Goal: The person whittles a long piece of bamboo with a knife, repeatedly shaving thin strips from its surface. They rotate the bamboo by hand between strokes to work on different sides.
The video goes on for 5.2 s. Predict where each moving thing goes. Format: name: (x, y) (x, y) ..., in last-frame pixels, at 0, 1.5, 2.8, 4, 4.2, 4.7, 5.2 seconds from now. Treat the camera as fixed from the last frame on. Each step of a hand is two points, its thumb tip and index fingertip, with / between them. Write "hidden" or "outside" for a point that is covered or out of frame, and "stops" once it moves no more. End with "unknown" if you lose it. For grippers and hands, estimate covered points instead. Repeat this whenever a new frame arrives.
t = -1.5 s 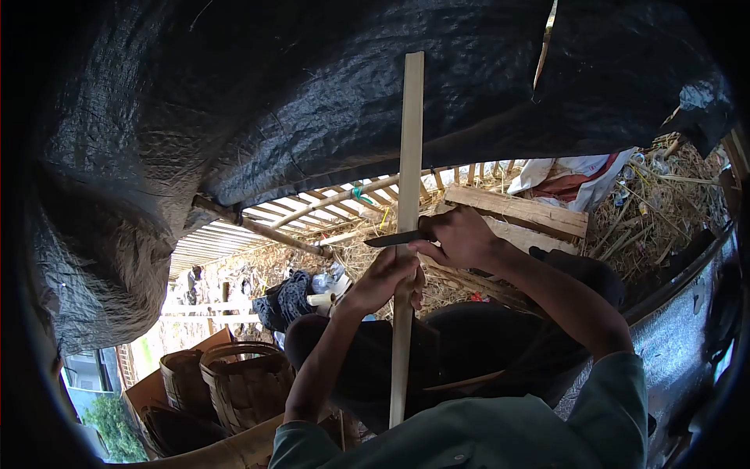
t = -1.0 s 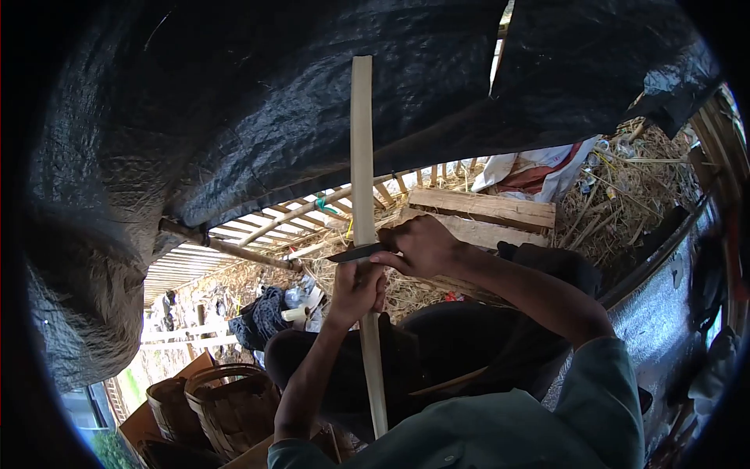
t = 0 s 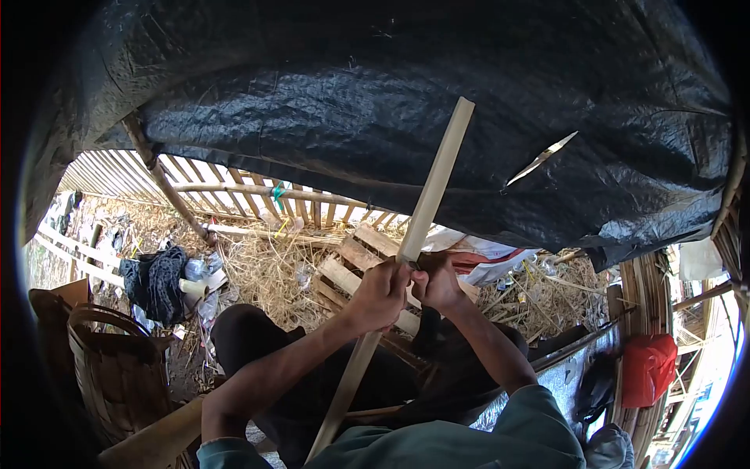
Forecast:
long bamboo strip: (402, 270) (407, 263) (394, 259) (373, 256) (379, 256) (382, 249) (384, 258)
knife with pink handle: (415, 265) (454, 196) (422, 225) (378, 269) (382, 263) (388, 255) (395, 254)
left hand: (409, 266)/(403, 284) (409, 252)/(409, 283) (396, 272)/(391, 278) (376, 251)/(379, 270) (377, 262)/(382, 279) (378, 241)/(386, 265) (381, 245)/(389, 275)
right hand: (411, 266)/(409, 264) (452, 203)/(451, 221) (415, 231)/(430, 243) (377, 275)/(390, 274) (378, 271)/(391, 270) (389, 262)/(402, 259) (395, 262)/(403, 254)

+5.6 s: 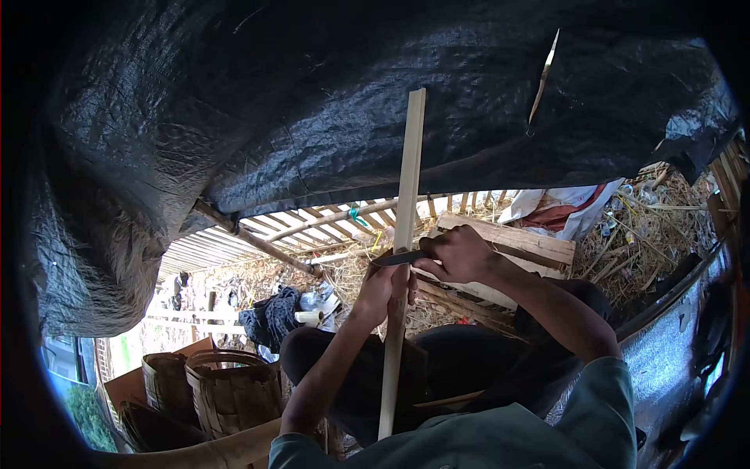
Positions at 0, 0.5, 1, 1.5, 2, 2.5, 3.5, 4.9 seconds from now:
long bamboo strip: (402, 252) (330, 301) (383, 318) (403, 279) (396, 282) (392, 284) (401, 291) (406, 290)
knife with pink handle: (415, 254) (423, 242) (423, 266) (409, 287) (393, 292) (396, 283) (402, 285) (419, 240)
left hand: (399, 255)/(412, 264) (332, 301)/(339, 304) (377, 303)/(391, 314) (390, 270)/(402, 284) (382, 273)/(403, 298) (391, 283)/(396, 286) (392, 279)/(409, 292) (399, 281)/(417, 283)
right hand: (416, 267)/(430, 253) (423, 253)/(436, 241) (421, 277)/(430, 265) (412, 300)/(418, 286) (395, 303)/(408, 291) (395, 294)/(416, 278) (402, 294)/(423, 280) (419, 251)/(443, 248)

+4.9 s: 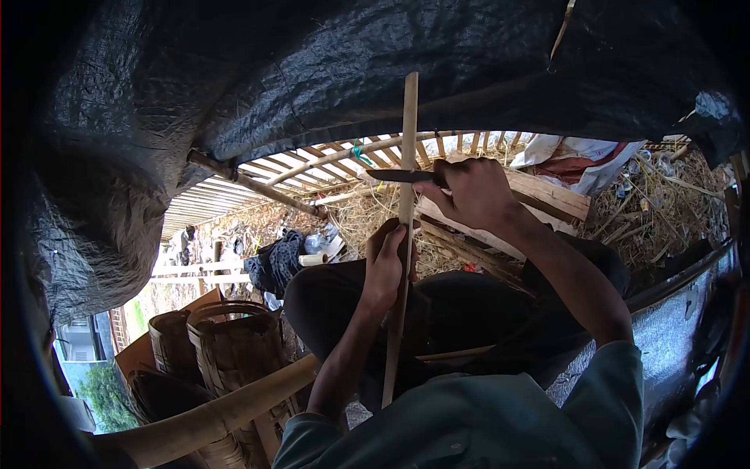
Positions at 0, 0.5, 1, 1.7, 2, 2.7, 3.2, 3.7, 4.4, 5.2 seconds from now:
long bamboo strip: (404, 234) (414, 234) (411, 234) (403, 235) (399, 235) (405, 233) (411, 233) (432, 233) (396, 227) (403, 234)
knife with pink handle: (420, 177) (426, 156) (422, 162) (423, 176) (428, 180) (446, 182) (425, 222) (459, 127) (437, 141) (429, 143)
left hand: (396, 224)/(417, 227) (411, 232)/(440, 232) (408, 233)/(437, 232) (397, 229)/(429, 231) (392, 227)/(425, 230) (397, 223)/(426, 228) (405, 224)/(418, 248) (427, 230)/(441, 247) (407, 228)/(423, 239) (411, 216)/(413, 231)
right hand: (419, 190)/(449, 188) (436, 142)/(452, 193) (430, 149)/(456, 200) (429, 167)/(457, 211) (440, 180)/(471, 211) (445, 192)/(469, 189) (419, 233)/(443, 228) (462, 121)/(482, 139) (445, 148)/(460, 154) (433, 150)/(454, 163)

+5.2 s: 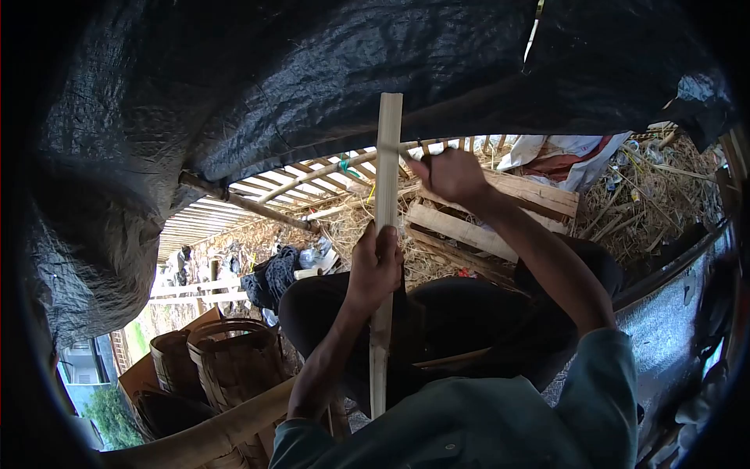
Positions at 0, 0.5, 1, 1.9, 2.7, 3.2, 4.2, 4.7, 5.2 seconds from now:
long bamboo strip: (384, 246) (389, 246) (366, 232) (396, 239) (396, 253) (386, 255) (387, 260) (382, 260) (388, 261)
knife with pink handle: (407, 155) (427, 102) (388, 202) (484, 68) (423, 117) (406, 209) (414, 142) (412, 140) (396, 176)
left hand: (391, 228)/(394, 243) (397, 228)/(399, 246) (378, 209)/(380, 214) (410, 220)/(406, 229) (408, 223)/(402, 226) (399, 218)/(396, 217) (392, 225)/(387, 228) (390, 228)/(385, 230) (396, 233)/(389, 233)
right hand: (410, 162)/(434, 172) (436, 109)/(462, 131) (390, 212)/(415, 205) (488, 73)/(508, 103) (426, 124)/(455, 132) (406, 218)/(431, 207) (437, 153)/(438, 140) (428, 157)/(435, 155) (408, 189)/(419, 173)

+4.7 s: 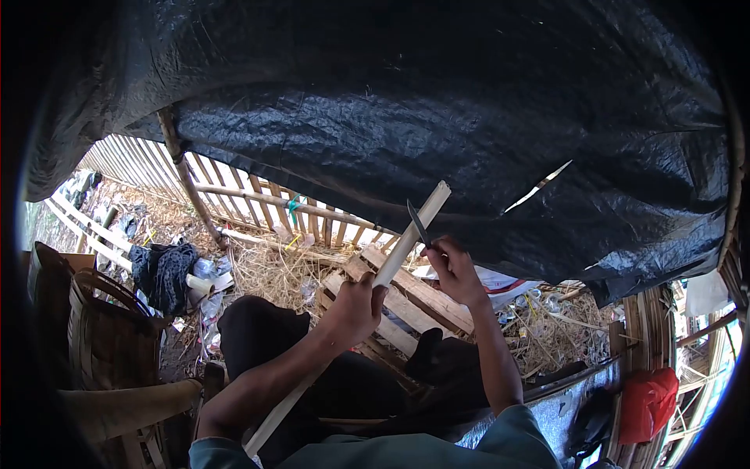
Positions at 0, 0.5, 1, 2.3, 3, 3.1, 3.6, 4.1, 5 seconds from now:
long bamboo strip: (361, 312) (366, 314) (365, 310) (390, 297) (378, 279) (378, 277) (375, 286) (372, 275) (380, 283)
knife with pink handle: (423, 232) (404, 252) (499, 198) (467, 213) (379, 281) (379, 281) (412, 226) (380, 277) (419, 231)
left hand: (383, 289)/(372, 289) (385, 295)/(375, 292) (380, 297)/(371, 297) (390, 322)/(382, 326) (378, 301)/(372, 300) (374, 303)/(372, 300) (382, 298)/(375, 304) (378, 292)/(371, 299) (383, 303)/(372, 305)
right hand: (431, 250)/(431, 250) (410, 266)/(421, 259) (494, 203)/(492, 224) (446, 218)/(446, 235) (391, 293)/(396, 296) (388, 293)/(396, 297) (420, 237)/(428, 251) (389, 286)/(399, 286) (423, 240)/(428, 249)

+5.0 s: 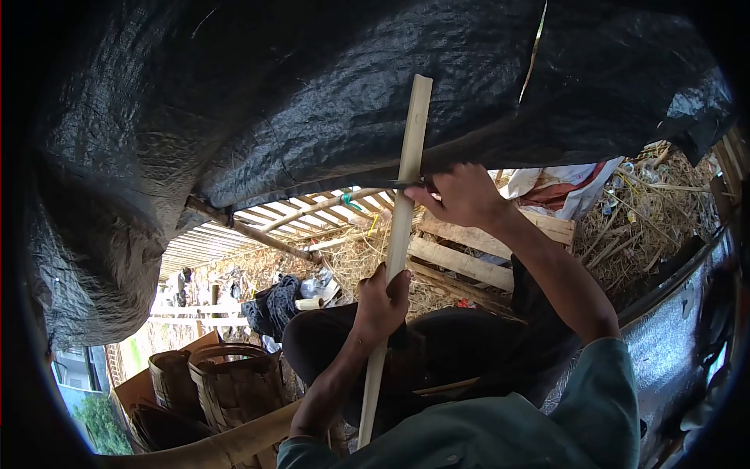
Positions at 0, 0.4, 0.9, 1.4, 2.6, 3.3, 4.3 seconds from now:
long bamboo strip: (396, 256) (404, 268) (410, 262) (413, 266) (420, 277) (405, 274) (411, 283)
knife with pink handle: (407, 184) (441, 119) (435, 161) (491, 94) (440, 153) (458, 127) (463, 122)
left hand: (406, 275)/(399, 280) (411, 291)/(400, 293) (419, 284)/(408, 289) (421, 290)/(410, 296) (430, 269)/(441, 254) (412, 267)/(424, 255) (423, 279)/(434, 267)
right hand: (411, 194)/(435, 195) (447, 127)/(474, 144) (441, 168)/(462, 167) (499, 105)/(514, 138) (447, 158)/(474, 159) (469, 130)/(493, 152) (467, 125)/(496, 143)

